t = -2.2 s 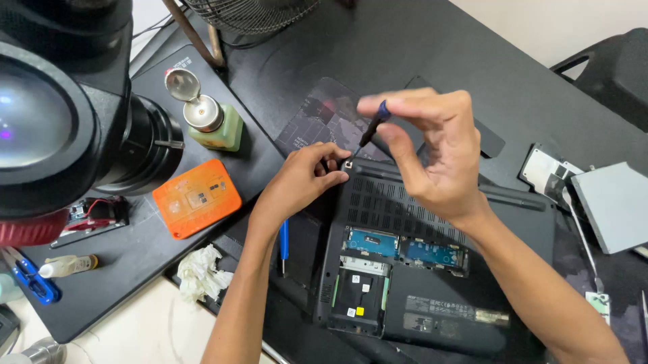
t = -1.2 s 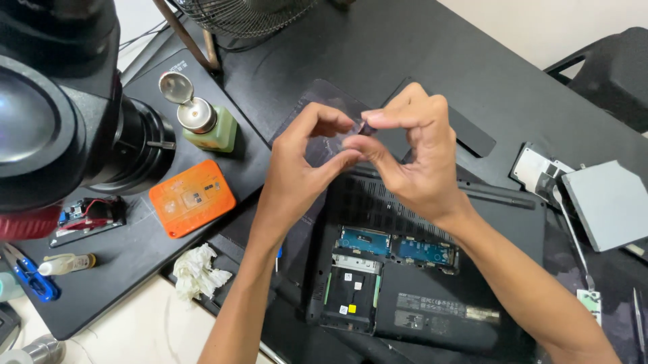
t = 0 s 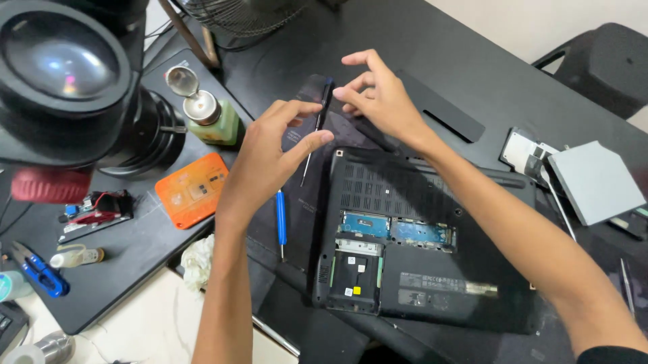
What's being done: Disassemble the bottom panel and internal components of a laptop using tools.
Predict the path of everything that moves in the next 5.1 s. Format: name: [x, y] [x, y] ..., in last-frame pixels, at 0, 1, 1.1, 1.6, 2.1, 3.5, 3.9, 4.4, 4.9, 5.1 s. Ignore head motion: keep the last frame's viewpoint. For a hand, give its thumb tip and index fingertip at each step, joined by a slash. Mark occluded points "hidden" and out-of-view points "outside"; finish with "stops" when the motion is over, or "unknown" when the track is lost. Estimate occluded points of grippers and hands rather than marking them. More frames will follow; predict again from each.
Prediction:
black L-shaped access cover: [430, 106] [395, 124] [394, 125] [386, 245] [367, 270] [364, 260] [361, 264] [355, 270] [362, 250] [367, 248]
left hand: [331, 137]/[319, 107] [311, 250]/[310, 239] [298, 271]/[298, 258] outside/[343, 346] [358, 363]/[359, 330] [360, 346]/[365, 316] [361, 336]/[359, 306] [361, 322]/[344, 286] [357, 321]/[366, 285] [368, 320]/[373, 283]
right hand: [339, 94]/[346, 64] [425, 130]/[424, 100] [428, 119]/[432, 93] [400, 238]/[410, 169] [369, 294]/[367, 218] [369, 298]/[370, 233] [372, 305]/[370, 240] [361, 291]/[334, 242] [391, 317]/[372, 271] [395, 319]/[381, 273]

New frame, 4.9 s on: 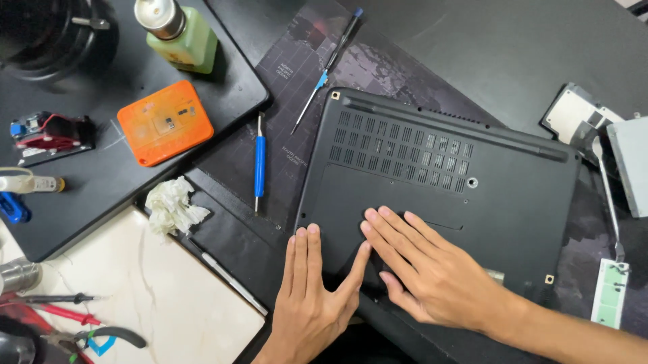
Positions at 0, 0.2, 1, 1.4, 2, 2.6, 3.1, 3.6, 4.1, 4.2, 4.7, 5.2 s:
black precision screwdriver with blue cap: [327, 71] [327, 71] [327, 71] [327, 71] [327, 71] [623, 60] outside outside outside outside outside outside
black L-shaped access cover: [359, 202] [366, 201] [367, 188] [366, 185] [425, 208] stops
left hand: [349, 279]/[362, 242] [362, 278]/[370, 241] [423, 230]/[441, 187] [425, 234]/[445, 183] [433, 227]/[418, 155] [429, 224]/[431, 158] [599, 295]/[630, 265] [608, 328]/[635, 329] outside outside outside outside
right hand: [386, 278]/[369, 227] [390, 281]/[380, 230] [407, 299]/[449, 223] [412, 305]/[440, 225] [389, 65]/[347, 41] outside outside outside outside outside outside outside

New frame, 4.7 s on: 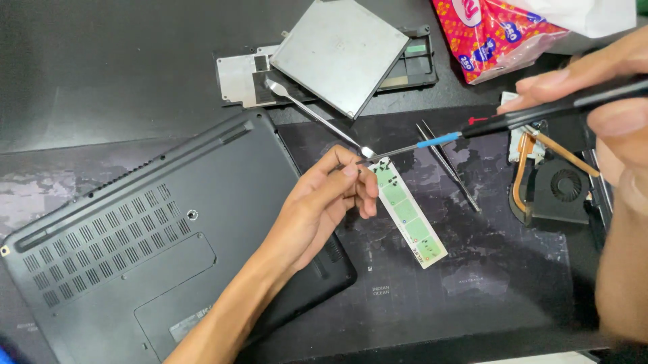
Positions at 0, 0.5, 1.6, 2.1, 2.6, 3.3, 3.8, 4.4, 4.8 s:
black precision screwdriver with blue cap: [501, 123] [498, 124] [471, 120] [457, 134] [123, 312] outside outside outside outside
tiny black screw: [358, 163] [359, 166] [346, 173] [346, 184] outside outside outside outside hidden
left hand: [349, 165]/[358, 177] [346, 164]/[355, 177] [337, 166]/[351, 177] [263, 289]/[253, 237] [204, 356]/[117, 325] [153, 351]/[101, 315] [156, 349]/[106, 312] [156, 344]/[108, 310] [151, 352]/[102, 318]
right hand: [595, 105]/[564, 93] [577, 108]/[553, 98] [527, 103]/[540, 77] [544, 112]/[509, 112] [123, 309]/[85, 294] outside outside outside outside

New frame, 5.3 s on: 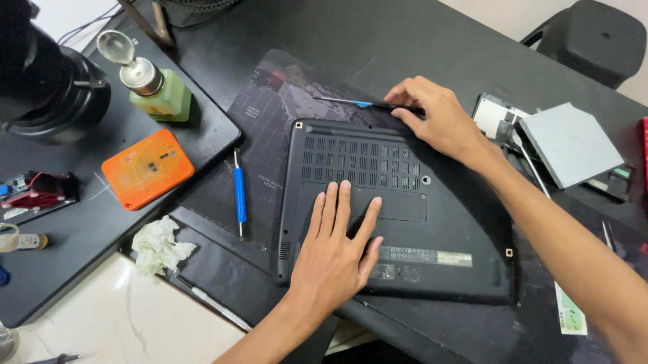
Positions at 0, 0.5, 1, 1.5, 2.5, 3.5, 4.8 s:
black laptop: [397, 212] [397, 212] [397, 212] [397, 212] [397, 212] [440, 210] [445, 209]
silver optical drive: [570, 144] [570, 144] [570, 144] [570, 144] outside [585, 265] [549, 256]
left hand: [377, 240]/[375, 197] [328, 198]/[313, 162] [311, 197]/[308, 167] [487, 185]/[489, 153] [534, 164]/[511, 154] [570, 145]/[540, 165] [573, 148]/[541, 169]
right hand: [396, 114]/[392, 99] [469, 170]/[470, 145] [504, 285]/[521, 259] [576, 213]/[608, 181] outside outside [609, 238]/[597, 237]

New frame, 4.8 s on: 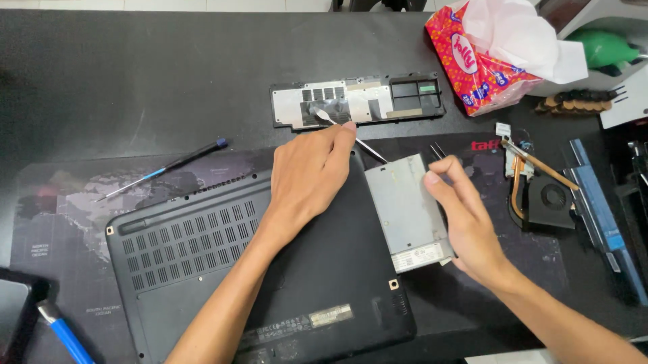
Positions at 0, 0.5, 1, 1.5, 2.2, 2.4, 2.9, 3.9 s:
black precision screwdriver with blue cap: [166, 169] [166, 169] [166, 169] [166, 169] [166, 169] [180, 157] [429, 146] [561, 112]
black laptop: [261, 265] [258, 264] [254, 266] [246, 274] [246, 284] stops
silver optical drive: [407, 214] [377, 209] hidden hidden hidden hidden hidden hidden
left hand: [348, 127]/[345, 151] [351, 132]/[350, 151] [357, 136]/[343, 155] [357, 180]/[328, 161] [215, 147]/[210, 137] [150, 178]/[153, 164] [403, 179]/[399, 161] [427, 192]/[423, 188]
right hand: [435, 182]/[428, 183] [340, 233]/[350, 179] [345, 222]/[362, 195] [452, 170]/[448, 154] [369, 225]/[359, 203] [365, 217]/[354, 194] [445, 159]/[436, 115] [597, 95]/[610, 62]

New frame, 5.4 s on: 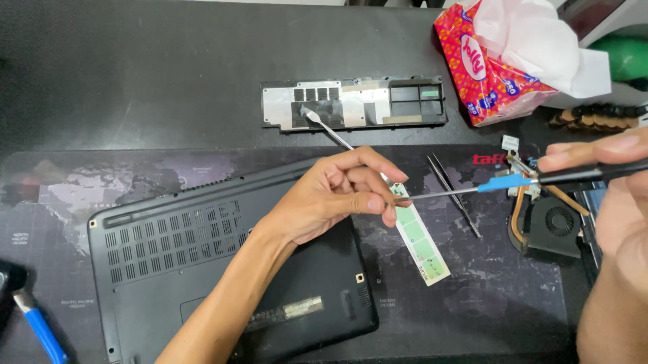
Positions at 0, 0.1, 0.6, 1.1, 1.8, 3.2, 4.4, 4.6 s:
black precision screwdriver with blue cap: [542, 179] [540, 183] [532, 188] [425, 186] [241, 211] [236, 224] [214, 233] [221, 234]
tiny black screw: [393, 200] [393, 206] [392, 203] [301, 225] [185, 260] [191, 258] [175, 268] [179, 267]
left hand: [382, 204]/[401, 180] [383, 208]/[405, 181] [377, 208]/[394, 186] [283, 232]/[298, 210] [205, 210]/[224, 184] [178, 211]/[202, 186] [246, 260]/[213, 222] [247, 262]/[216, 212]
right hand: outside/[592, 154] outside/[596, 160] [609, 172]/[593, 172] [492, 176]/[488, 175] [248, 205]/[238, 189] [246, 216]/[253, 194] [211, 246]/[208, 217] [220, 251]/[215, 218]

